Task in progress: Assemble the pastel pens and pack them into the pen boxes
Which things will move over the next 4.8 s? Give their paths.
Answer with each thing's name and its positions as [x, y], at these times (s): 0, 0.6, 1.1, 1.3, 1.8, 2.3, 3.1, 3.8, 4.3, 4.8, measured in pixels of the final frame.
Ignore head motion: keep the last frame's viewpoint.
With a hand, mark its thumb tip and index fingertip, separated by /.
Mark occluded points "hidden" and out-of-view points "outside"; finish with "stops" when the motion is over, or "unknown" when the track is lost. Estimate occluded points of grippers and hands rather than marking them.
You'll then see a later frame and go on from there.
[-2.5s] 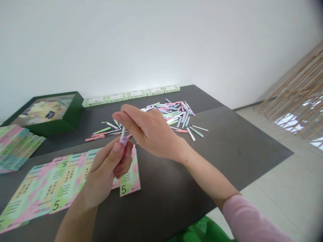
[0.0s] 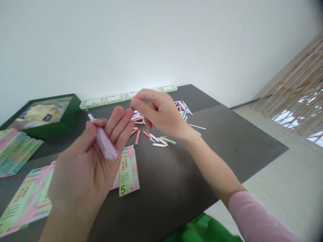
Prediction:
purple pen barrel: [105, 142] [131, 142] [144, 151] [145, 157] [146, 162] [146, 159] [134, 134] [121, 130] [145, 156] [129, 142]
white ink refill: [91, 117] [112, 132] [136, 146] [141, 154] [143, 160] [144, 154] [101, 122] [78, 108] [139, 150] [105, 121]
left hand: [97, 126]/[102, 119] [136, 137]/[134, 140] [146, 150]/[145, 144] [146, 156]/[148, 157] [146, 161]/[148, 164] [148, 157]/[148, 160] [130, 129]/[126, 124] [121, 125]/[114, 123] [149, 155]/[145, 157] [120, 125]/[118, 135]
right hand: [130, 100]/[132, 110] [132, 153]/[133, 143] [144, 157]/[142, 150] [148, 162]/[148, 158] [146, 167]/[146, 163] [144, 165]/[146, 161] [166, 111]/[145, 109] [163, 112]/[147, 109] [184, 123]/[172, 119] [157, 149]/[156, 152]

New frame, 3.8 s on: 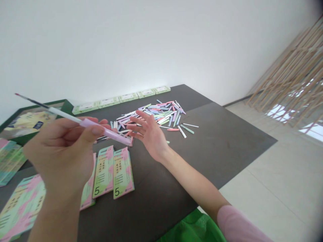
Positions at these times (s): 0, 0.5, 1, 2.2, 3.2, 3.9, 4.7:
purple pen barrel: [107, 132] [139, 157] [118, 143] [137, 150] [131, 151] [133, 148] [136, 150]
white ink refill: [61, 113] [133, 151] [93, 124] [146, 138] hidden hidden hidden
left hand: [107, 127]/[100, 126] [143, 156]/[139, 158] [108, 128]/[106, 137] [138, 156]/[136, 150] [129, 154]/[129, 154] [136, 147]/[135, 146] [138, 151]/[139, 147]
right hand: [152, 113]/[137, 111] [175, 122]/[163, 119] [148, 149]/[148, 152] [139, 141]/[142, 141] [158, 140]/[160, 143] stops

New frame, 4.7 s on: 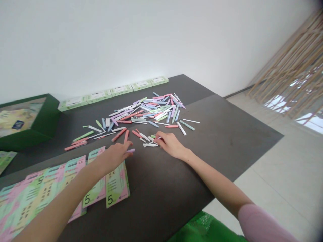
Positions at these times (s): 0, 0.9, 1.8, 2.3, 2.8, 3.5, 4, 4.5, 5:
purple pen barrel: [130, 151] [112, 148] [123, 143] [128, 141] [118, 163] [128, 158] [131, 152] [133, 146] [132, 159]
white ink refill: hidden [142, 145] [148, 145] [140, 157] [139, 161] stops
left hand: [133, 152]/[134, 147] [103, 143]/[108, 139] [137, 161]/[134, 158] [136, 146]/[132, 145] [120, 152]/[123, 151] [123, 153]/[127, 149] [96, 174]/[92, 165] [119, 164]/[114, 151] [125, 161]/[132, 151]
right hand: [154, 140]/[156, 142] [150, 139]/[153, 141] [154, 141]/[155, 144] [145, 158]/[147, 152] [140, 168]/[127, 167] [126, 166]/[124, 167] [130, 148]/[132, 144] [126, 150]/[129, 146] [117, 170]/[125, 159]

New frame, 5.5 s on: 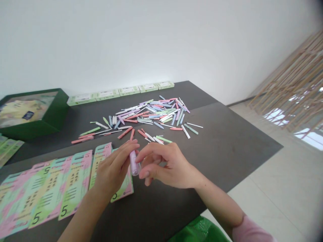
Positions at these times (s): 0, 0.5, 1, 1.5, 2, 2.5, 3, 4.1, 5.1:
purple pen barrel: [134, 163] [138, 155] [138, 146] [146, 138] [157, 139] [164, 145] [156, 130] [169, 143] [162, 148]
left hand: [132, 155]/[140, 145] [129, 153]/[137, 145] [136, 151]/[138, 150] [141, 150]/[144, 141] [140, 161]/[151, 145] unknown
right hand: [135, 178]/[140, 167] [143, 157]/[138, 159] [136, 163]/[136, 146] [157, 124]/[152, 133] [163, 119]/[156, 146] [175, 122]/[156, 159] [153, 134]/[155, 130] [167, 143]/[170, 143] [159, 156]/[162, 145]

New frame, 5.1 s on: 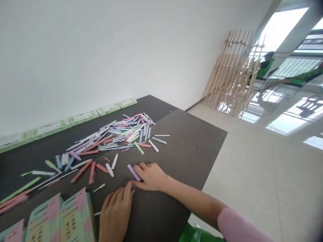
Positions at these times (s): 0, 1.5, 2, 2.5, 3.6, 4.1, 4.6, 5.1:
purple pen barrel: [134, 173] hidden hidden hidden outside outside outside outside
right hand: [131, 185]/[134, 170] [171, 113]/[173, 110] unknown

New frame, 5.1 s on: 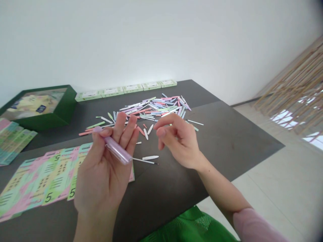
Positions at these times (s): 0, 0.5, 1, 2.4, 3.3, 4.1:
purple pen barrel: [116, 149] [147, 135] hidden [127, 168] [130, 169] [138, 161]
small metal spring: hidden hidden [170, 144] [184, 141] [174, 147] [148, 139]
left hand: [99, 128]/[113, 135] [150, 135]/[147, 135] unknown
right hand: [157, 133]/[154, 133] [148, 156]/[150, 148] [169, 149]/[170, 146] [185, 135]/[186, 136] [175, 148]/[176, 147] [141, 141]/[142, 144]

